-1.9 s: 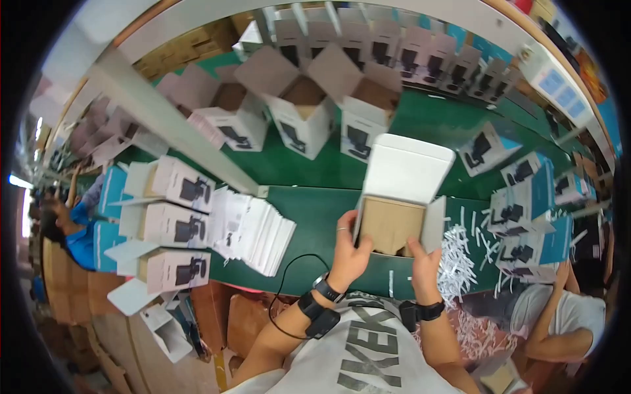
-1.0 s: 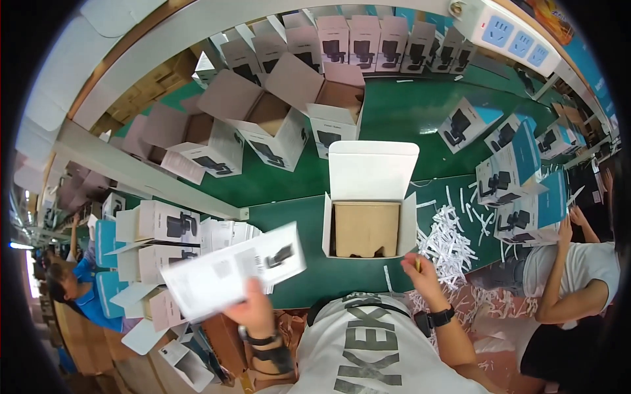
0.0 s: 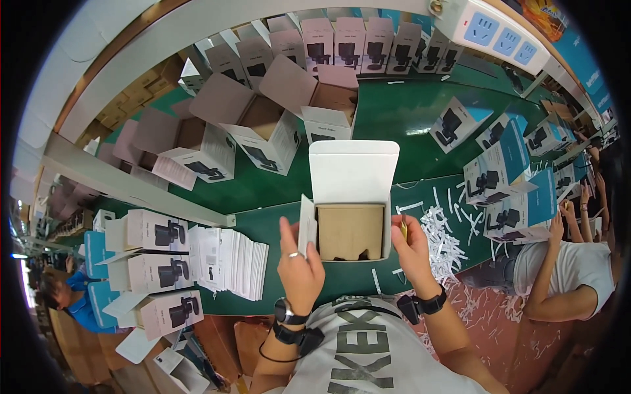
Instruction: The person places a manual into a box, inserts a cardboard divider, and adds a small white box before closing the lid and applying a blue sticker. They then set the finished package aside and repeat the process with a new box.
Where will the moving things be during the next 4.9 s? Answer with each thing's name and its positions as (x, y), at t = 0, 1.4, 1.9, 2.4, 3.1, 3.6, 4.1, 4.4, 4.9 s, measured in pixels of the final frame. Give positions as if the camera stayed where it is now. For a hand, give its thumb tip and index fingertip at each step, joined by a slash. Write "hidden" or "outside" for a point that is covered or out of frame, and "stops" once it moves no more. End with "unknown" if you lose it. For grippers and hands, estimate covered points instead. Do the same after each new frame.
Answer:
white product box with blue lid: (351, 225) (352, 227) (354, 227) (355, 227) (348, 215) (347, 215) (339, 219) (330, 223) (322, 243)
small yellow knife: (403, 230) (400, 231) (401, 230) (373, 223) (329, 212) (312, 227) (316, 232) (413, 203) (365, 249)
left hand: (315, 246)/(296, 220) (369, 269)/(372, 228) (370, 268)/(370, 227) (372, 268)/(370, 230) (354, 268)/(354, 243) (348, 271)/(349, 250) (340, 273)/(344, 247) (341, 270)/(341, 239) (314, 269)/(312, 249)
right hand: (389, 230)/(389, 220) (388, 229)/(393, 225) (392, 230)/(396, 223) (401, 240)/(405, 238) (327, 215)/(325, 208) (309, 229)/(307, 221) (312, 233)/(310, 228) (402, 203)/(404, 194) (359, 252)/(355, 240)

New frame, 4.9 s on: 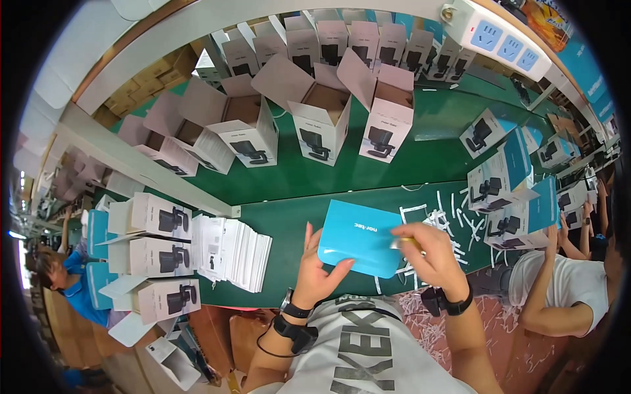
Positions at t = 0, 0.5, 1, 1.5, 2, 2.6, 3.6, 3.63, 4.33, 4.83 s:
white product box with blue lid: (361, 238) (359, 238) (353, 230) (346, 223) (353, 216) (460, 143) (461, 138) stops
white product box with blue lid: (387, 116) (387, 116) (387, 116) (387, 116) (387, 116) (387, 116) (381, 226) (377, 231) (349, 221) (345, 221)
small yellow knife: (406, 242) (403, 273) (396, 267) hidden hidden hidden hidden hidden hidden hidden
left hand: (349, 264)/(349, 244) (348, 267)/(334, 233) (342, 259)/(329, 235) (359, 262)/(366, 218) (344, 251)/(354, 209) (465, 164)/(461, 128) (338, 258)/(322, 218) (343, 264)/(328, 225) (226, 237)/(225, 230) (194, 253)/(189, 251)
right hand: (401, 246)/(397, 235) (388, 275)/(391, 250) (380, 259)/(384, 245) (366, 260)/(363, 245) (372, 251)/(366, 239) (454, 253)/(451, 248) (406, 238)/(409, 223) (403, 241)/(406, 226) (377, 242)/(382, 229) (379, 240)/(380, 227)

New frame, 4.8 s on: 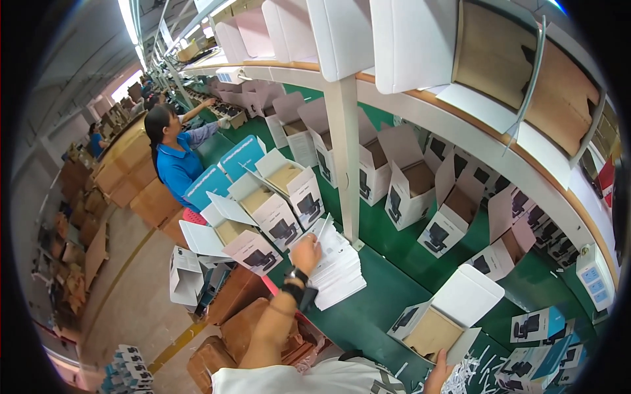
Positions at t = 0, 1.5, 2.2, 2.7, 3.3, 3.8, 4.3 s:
white product box with blue lid: (441, 325) (442, 328) (438, 324) (439, 325) (439, 324) (437, 315) (440, 304)
small yellow knife: hidden (440, 374) (455, 357) (466, 343) (477, 362) (434, 309) (425, 305)
left hand: (322, 249)/(319, 244) (415, 334)/(420, 297) (416, 356)/(444, 335) (415, 357)/(444, 337) (416, 357)/(442, 336) (411, 353)/(427, 340) (411, 352)/(422, 341)
right hand: (443, 353)/(449, 346) (427, 372)/(439, 361) (453, 344)/(460, 340) (463, 336)/(467, 336) (469, 358)/(476, 352) (431, 308)/(433, 304) (417, 308)/(425, 303)

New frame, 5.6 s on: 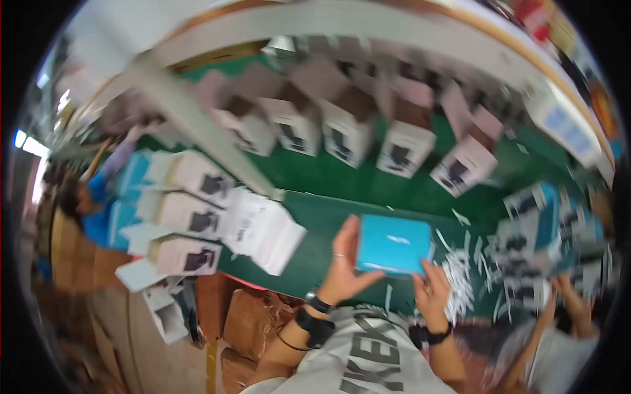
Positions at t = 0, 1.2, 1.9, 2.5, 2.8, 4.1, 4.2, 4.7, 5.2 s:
white product box with blue lid: (393, 245) (390, 259) (385, 254) (384, 258) (379, 258) (385, 252) (380, 250) (503, 206) (509, 196)
small yellow knife: hidden (383, 231) (383, 243) (411, 299) (405, 300) hidden hidden hidden hidden
left hand: (385, 275)/(364, 229) (372, 262)/(374, 241) (368, 267)/(369, 243) (360, 278)/(361, 254) (355, 282)/(358, 261) (372, 280)/(395, 250) (365, 277)/(392, 250) (500, 220)/(515, 197) (500, 173)/(495, 161)
right hand: (416, 278)/(424, 262) (371, 239)/(373, 231) (373, 263)/(372, 251) (396, 296)/(406, 274) (393, 294)/(402, 278) (403, 286)/(402, 275) (407, 285)/(406, 276) (454, 323)/(452, 320) (435, 334)/(439, 330)

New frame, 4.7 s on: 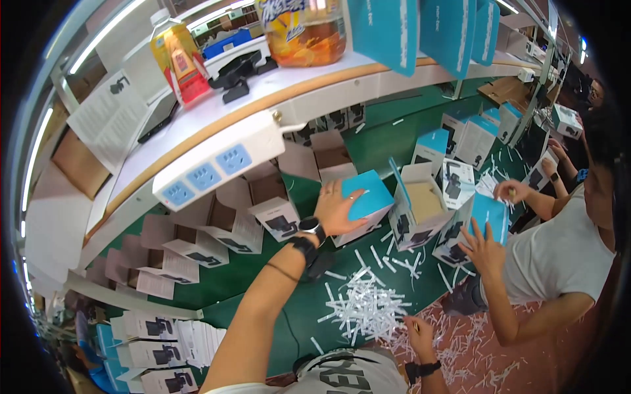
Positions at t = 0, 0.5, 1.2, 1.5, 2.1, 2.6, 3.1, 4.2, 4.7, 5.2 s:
white product box with blue lid: (362, 205) (366, 188) stops
white product box with blue lid: (274, 207) (274, 207) (307, 309) (287, 306) (260, 315) (260, 315) (260, 315) (269, 310) (268, 310) (262, 307)
white paper manual: hidden hidden hidden hidden (186, 345) (231, 358) hidden hidden hidden hidden
small yellow knife: hidden hidden hidden hidden (363, 354) (352, 353) (350, 313) (315, 306) (282, 308) (250, 309)
left hand: (363, 221)/(361, 190) (332, 184)/(324, 177) (260, 336)/(242, 314) (276, 339)/(255, 313) (193, 353)/(192, 357) (235, 363)/(220, 351) (261, 341)/(232, 323) (296, 342)/(284, 311) (296, 342)/(282, 313) (285, 343)/(283, 326)
right hand: (409, 322)/(407, 320) (412, 336)/(414, 330) (322, 314)/(327, 299) (318, 314)/(323, 301) (361, 338)/(355, 336) (345, 346)/(338, 346) (335, 318)/(331, 315) (305, 309)/(309, 303) (354, 308)/(353, 298) (250, 311)/(247, 307)

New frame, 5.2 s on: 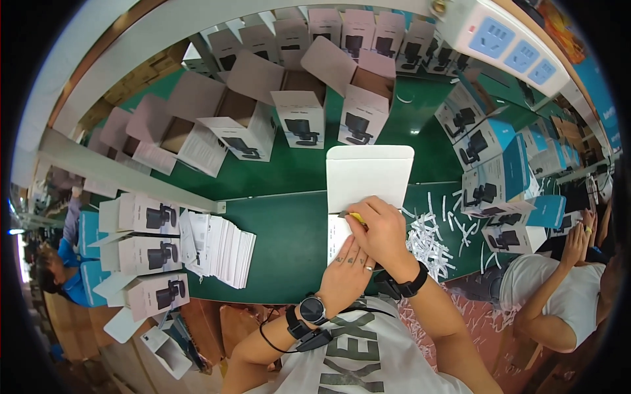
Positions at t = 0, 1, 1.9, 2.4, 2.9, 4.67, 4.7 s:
white product box with blue lid: (365, 219) (352, 227) (339, 249) (334, 252) (327, 251) (314, 237) (313, 238)
small yellow knife: (355, 217) hidden (351, 263) (341, 263) (330, 263) hidden hidden
left hand: (367, 269)/(374, 248) (355, 266)/(367, 237) (325, 272)/(332, 263) (327, 273)/(334, 265) (326, 276)/(331, 262) (332, 277)/(333, 236) (333, 276)/(332, 234)
right hand: (352, 220)/(353, 213) (418, 196)/(418, 181) (348, 270)/(344, 257) (322, 259)/(318, 253) (328, 271)/(318, 263) (339, 274)/(337, 260) (343, 274)/(339, 261)

